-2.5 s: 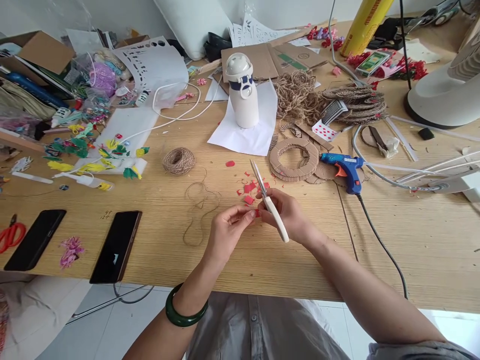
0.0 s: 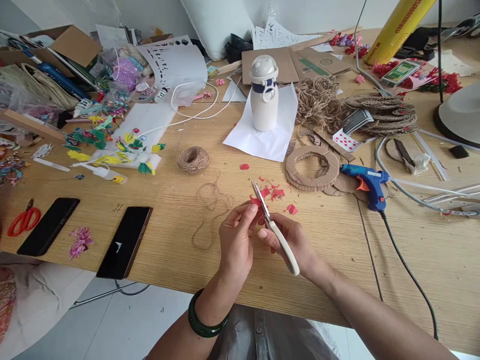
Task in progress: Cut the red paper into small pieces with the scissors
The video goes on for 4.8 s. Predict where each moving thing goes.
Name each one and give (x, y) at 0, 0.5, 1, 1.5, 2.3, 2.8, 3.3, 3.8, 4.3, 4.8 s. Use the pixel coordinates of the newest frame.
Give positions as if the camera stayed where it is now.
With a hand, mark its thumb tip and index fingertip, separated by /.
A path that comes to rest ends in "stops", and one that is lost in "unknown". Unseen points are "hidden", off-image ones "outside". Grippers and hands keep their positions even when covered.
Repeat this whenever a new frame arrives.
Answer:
white-handled scissors: (272, 225) (270, 226) (269, 227) (270, 225) (288, 212) (274, 224) (274, 225) (273, 226) (272, 226) (287, 212)
small red paper piece: (256, 202) (254, 203) (252, 204) (251, 205) (267, 217) (252, 204) (255, 205) (255, 205) (254, 207) (265, 224)
left hand: (256, 205)/(257, 207) (253, 204)/(254, 206) (252, 204)/(252, 206) (250, 203)/(251, 204) (267, 217)/(267, 219) (253, 204)/(252, 205) (255, 206)/(254, 207) (254, 207)/(253, 207) (252, 206)/(254, 206) (266, 222)/(266, 224)
right hand: (254, 236)/(263, 232) (252, 237)/(260, 232) (251, 237)/(260, 233) (253, 236)/(260, 230) (267, 217)/(274, 210) (255, 237)/(266, 231) (256, 238)/(268, 234) (256, 238)/(266, 235) (254, 239)/(264, 234) (265, 223)/(274, 213)

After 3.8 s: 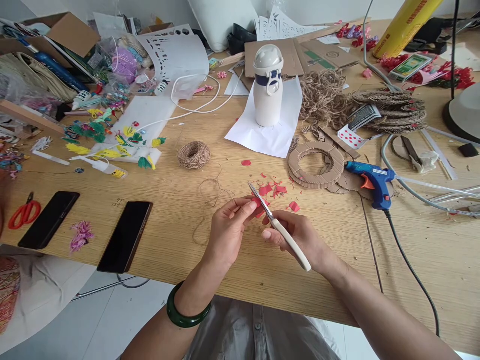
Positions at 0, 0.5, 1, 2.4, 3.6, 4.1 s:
white-handled scissors: (276, 223) (274, 224) (291, 210) (277, 222) (275, 224) (287, 210)
small red paper piece: (258, 202) (256, 204) (267, 221) (259, 202) (257, 205) (266, 222)
left hand: (256, 203)/(256, 203) (255, 202)/(256, 203) (269, 219)/(268, 221) (259, 203)/(259, 203) (255, 204)/(258, 205) (268, 222)/(267, 224)
right hand: (258, 236)/(268, 232) (257, 236)/(266, 232) (268, 220)/(277, 210) (259, 236)/(266, 227) (257, 237)/(266, 231) (266, 222)/(277, 214)

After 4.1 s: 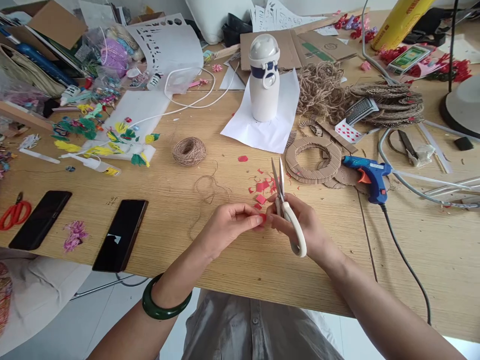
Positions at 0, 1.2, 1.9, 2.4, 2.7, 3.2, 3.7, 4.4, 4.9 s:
white-handled scissors: (284, 205) (290, 204) (288, 205) (276, 218) (274, 220) stops
small red paper piece: (263, 218) (263, 211) (268, 211) (250, 199) (252, 198) (253, 199) (253, 200) stops
left hand: (265, 217)/(264, 220) (265, 212)/(263, 215) (268, 213)/(268, 214) (253, 198)/(252, 200) (253, 199)/(254, 200) (254, 200)/(255, 202) (253, 200)/(255, 201) stops
right hand: (263, 218)/(273, 209) (270, 212)/(276, 201) (267, 213)/(277, 205) (257, 233)/(266, 223) (255, 236)/(263, 225) (255, 234)/(262, 226) (254, 234)/(262, 227) stops

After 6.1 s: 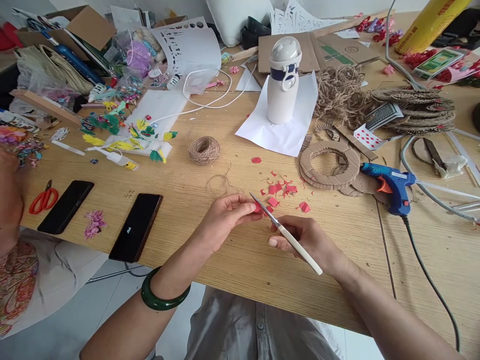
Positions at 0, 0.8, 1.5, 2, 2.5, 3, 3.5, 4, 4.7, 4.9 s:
white-handled scissors: (282, 228) (293, 215) (298, 209) (307, 205) (316, 200) (333, 190) (329, 191) (317, 196) (320, 195) (316, 198)
small red paper piece: (257, 209) (248, 194) (257, 159) stops
left hand: (258, 205)/(260, 207) (247, 191)/(247, 194) (258, 160)/(254, 161) (248, 160)/(256, 156) (250, 157)/(258, 152) (275, 202)/(269, 200) (269, 193)/(269, 196) (262, 193)/(264, 194) (267, 210)/(266, 212) (272, 208)/(270, 208)
right hand: (266, 244)/(273, 239) (274, 220)/(282, 222) (280, 212)/(285, 216) (288, 205)/(291, 209) (298, 198)/(299, 203) (317, 185)/(317, 202) (313, 186)/(314, 202) (299, 195)/(301, 200) (302, 194)/(304, 201) (295, 203)/(301, 196)

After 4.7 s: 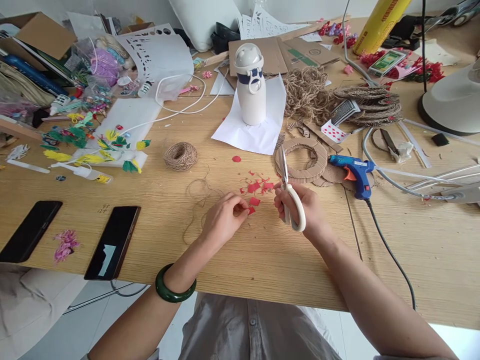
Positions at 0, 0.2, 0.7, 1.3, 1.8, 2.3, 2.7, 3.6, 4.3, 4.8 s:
white-handled scissors: (289, 188) (286, 191) (288, 192) (276, 202) (265, 214) (266, 214) (265, 214) (263, 215) (261, 217) (259, 219)
small red paper piece: (251, 210) (249, 203) (266, 202) (242, 189) (245, 186) (248, 187) (248, 188) (245, 190) (240, 193) (236, 196)
left hand: (247, 208)/(246, 210) (250, 205)/(248, 205) (263, 199)/(263, 199) (241, 189)/(240, 194) (244, 189)/(241, 192) (248, 190)/(247, 194) (248, 191)/(247, 195) (245, 192)/(245, 195) (240, 193)/(240, 195) (235, 195)/(237, 195)
right hand: (272, 188)/(277, 195) (267, 198)/(273, 190) (269, 198)/(275, 190) (256, 212)/(264, 205) (246, 224)/(253, 219) (247, 221)/(251, 216) (245, 223)/(253, 218) (244, 223)/(251, 220) (242, 227)/(253, 224) (240, 232)/(251, 227)

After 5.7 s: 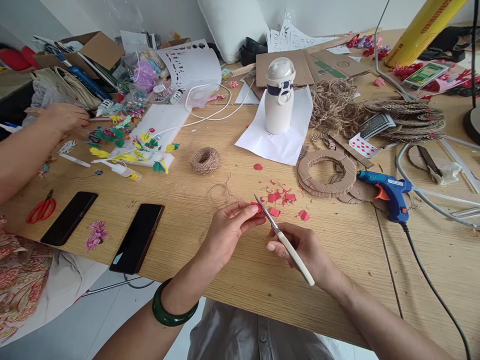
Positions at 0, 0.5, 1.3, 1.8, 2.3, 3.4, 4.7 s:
white-handled scissors: (281, 235) (280, 235) (299, 221) (303, 219) (285, 234) (286, 232) (281, 236)
small red paper piece: (258, 207) (255, 208) (280, 237) (278, 227) (265, 206) (268, 206) (261, 210)
left hand: (259, 207)/(261, 209) (255, 206)/(258, 208) (282, 232)/(282, 239) (278, 225)/(278, 229) (264, 206)/(265, 208) (268, 207)/(267, 209) (260, 205)/(262, 208)
right hand: (262, 247)/(272, 244) (263, 246)/(273, 244) (279, 229)/(284, 218) (281, 223)/(287, 216) (266, 247)/(273, 237) (267, 243)/(274, 239) (263, 247)/(271, 241)

